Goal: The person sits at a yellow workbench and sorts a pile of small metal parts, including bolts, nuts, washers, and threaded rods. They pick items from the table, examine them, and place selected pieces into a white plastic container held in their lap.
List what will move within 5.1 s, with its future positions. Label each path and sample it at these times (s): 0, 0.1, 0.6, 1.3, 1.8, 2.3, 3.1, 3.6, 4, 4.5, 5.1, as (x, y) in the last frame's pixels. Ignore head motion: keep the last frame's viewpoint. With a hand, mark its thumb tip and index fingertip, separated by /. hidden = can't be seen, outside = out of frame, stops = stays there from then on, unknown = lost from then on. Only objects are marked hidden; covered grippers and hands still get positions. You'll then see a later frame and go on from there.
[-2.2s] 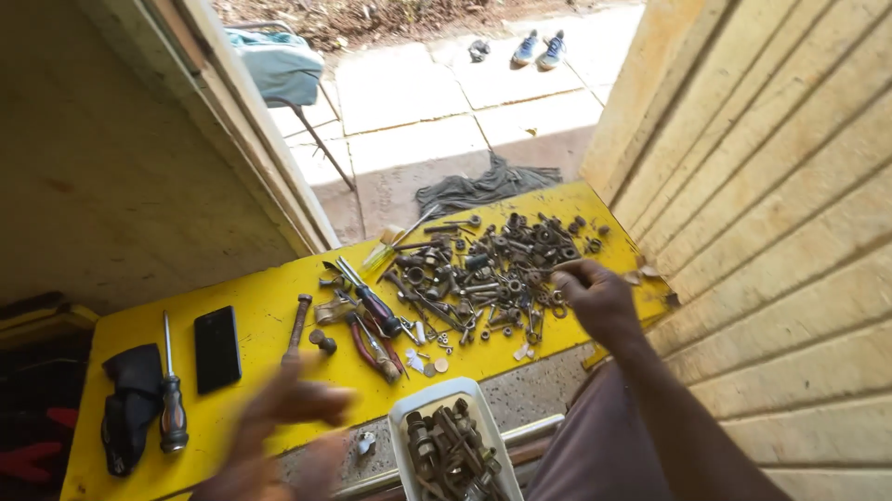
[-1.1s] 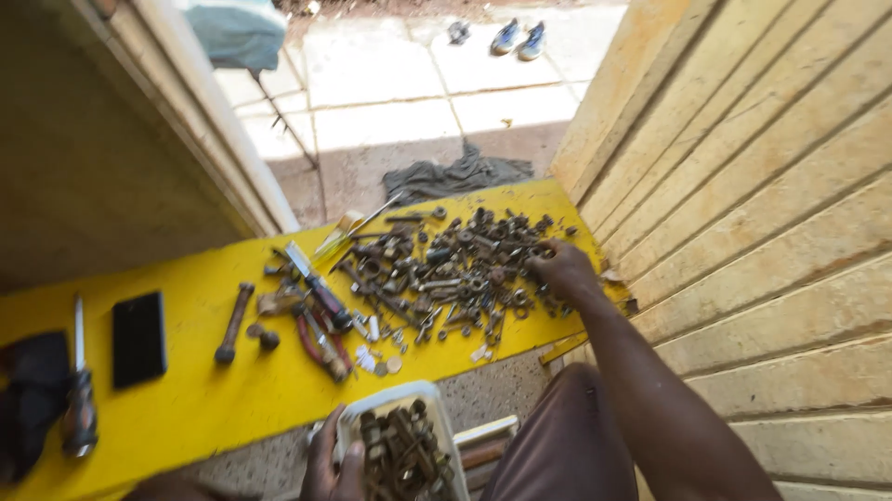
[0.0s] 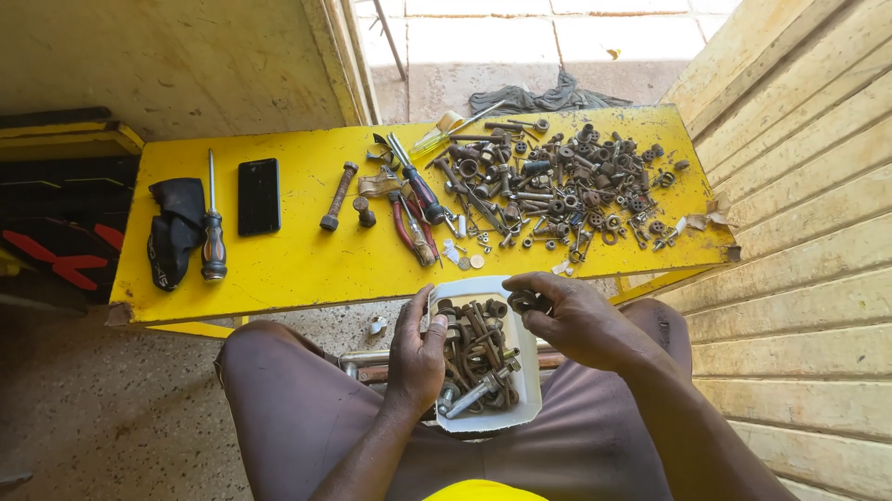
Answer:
dark metal nuts: (525, 301) (526, 300) (515, 315) hidden hidden hidden hidden hidden hidden hidden hidden
handful of rusty nuts: hidden hidden hidden hidden hidden hidden (623, 158) (642, 149) (638, 149) (633, 150) (626, 151)
right hand: (528, 314)/(504, 288) (527, 312)/(504, 289) (513, 322)/(489, 302) (561, 277)/(549, 266) (530, 316)/(529, 299) (529, 321)/(529, 304) (618, 155)/(623, 156) (656, 125)/(633, 127) (613, 158)/(604, 146) (597, 155)/(602, 160) (618, 124)/(615, 143)

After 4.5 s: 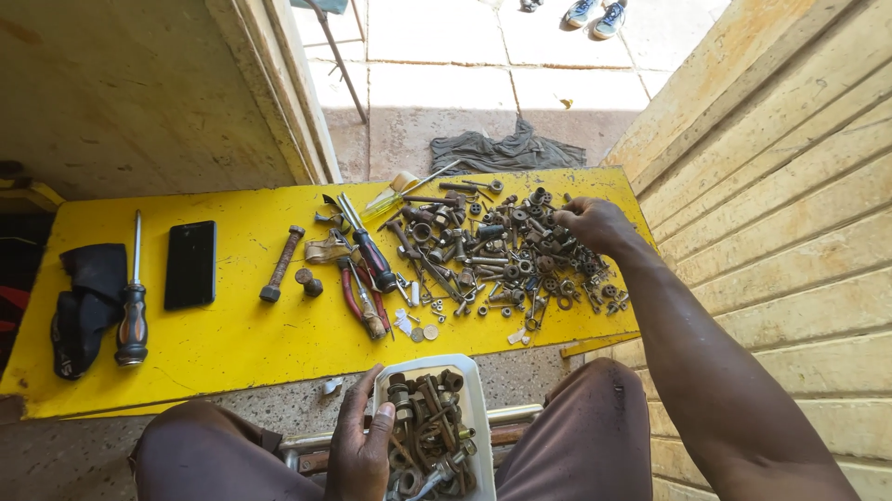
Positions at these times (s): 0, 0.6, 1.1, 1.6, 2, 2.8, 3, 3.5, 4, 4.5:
handful of rusty nuts: (586, 216) (579, 218) (538, 291) (484, 385) hidden hidden hidden hidden hidden hidden
small rusty nut: hidden hidden hidden hidden hidden hidden hidden (558, 224) (543, 243) hidden
right hand: (551, 220)/(557, 223) (570, 192)/(568, 209) (524, 242)/(534, 241) (467, 406)/(470, 396) (442, 394)/(448, 393) (518, 287)/(509, 281) (573, 236)/(557, 221) (550, 232)/(554, 223) (549, 246)/(540, 238) (500, 307)/(499, 311)

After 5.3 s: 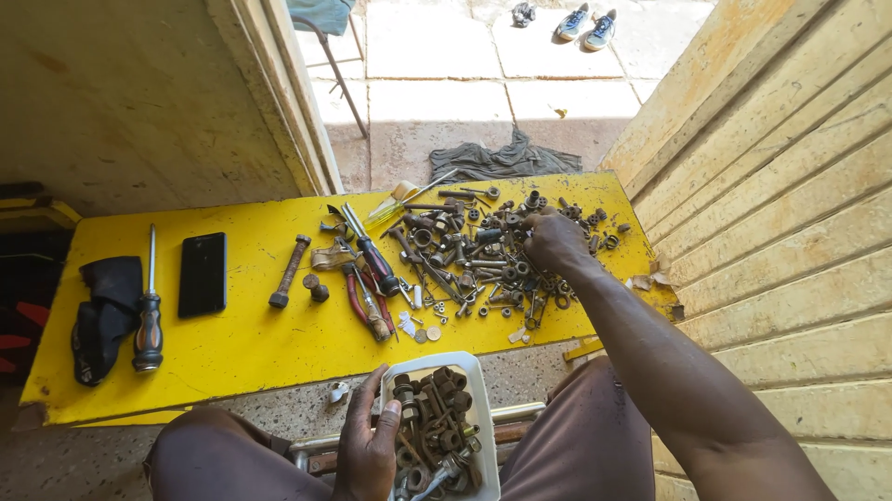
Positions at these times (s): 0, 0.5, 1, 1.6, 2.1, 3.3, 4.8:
handful of small bolts and nuts: (528, 227) (553, 223) hidden hidden (507, 255) (414, 438) hidden
right hand: (530, 238)/(519, 226) (545, 216)/(553, 209) (492, 257)/(485, 256) (479, 271)/(487, 267) (497, 272)/(500, 273) (427, 428)/(410, 440) (455, 286)/(461, 280)

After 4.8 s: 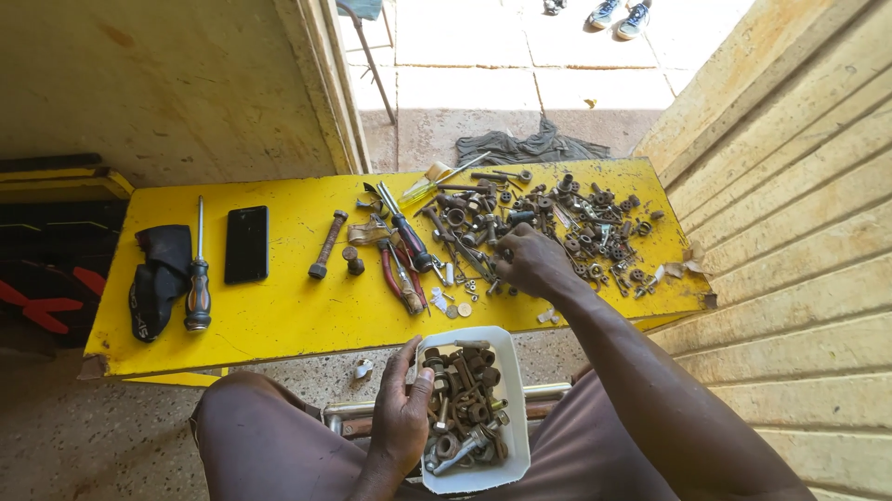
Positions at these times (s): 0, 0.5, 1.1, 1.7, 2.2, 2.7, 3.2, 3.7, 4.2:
white plastic container of bolts: (470, 409) (473, 408) (473, 411) (474, 413) (472, 410) (474, 403) (478, 403) (482, 415) (487, 422)
handful of rusty fasteners: (500, 250) (525, 232) (505, 234) (474, 373) hidden hidden hidden hidden hidden
thick bolt with large nuts: hidden hidden hidden hidden hidden hidden hidden (516, 240) (551, 388)
left hand: (425, 369)/(418, 338) (428, 371)/(422, 339) (427, 374)/(421, 342) (429, 375)/(421, 343) (427, 372)/(421, 341) (431, 371)/(425, 340) (434, 370)/(430, 340) (435, 380)/(428, 348) (438, 384)/(431, 349)
right hand: (491, 262)/(496, 257) (532, 234)/(519, 217) (491, 233)/(503, 234) (473, 378)/(466, 374) (482, 354)/(474, 333) (482, 176)/(490, 183) (478, 188)/(484, 193) (516, 239)/(527, 229) (577, 366)/(564, 344)

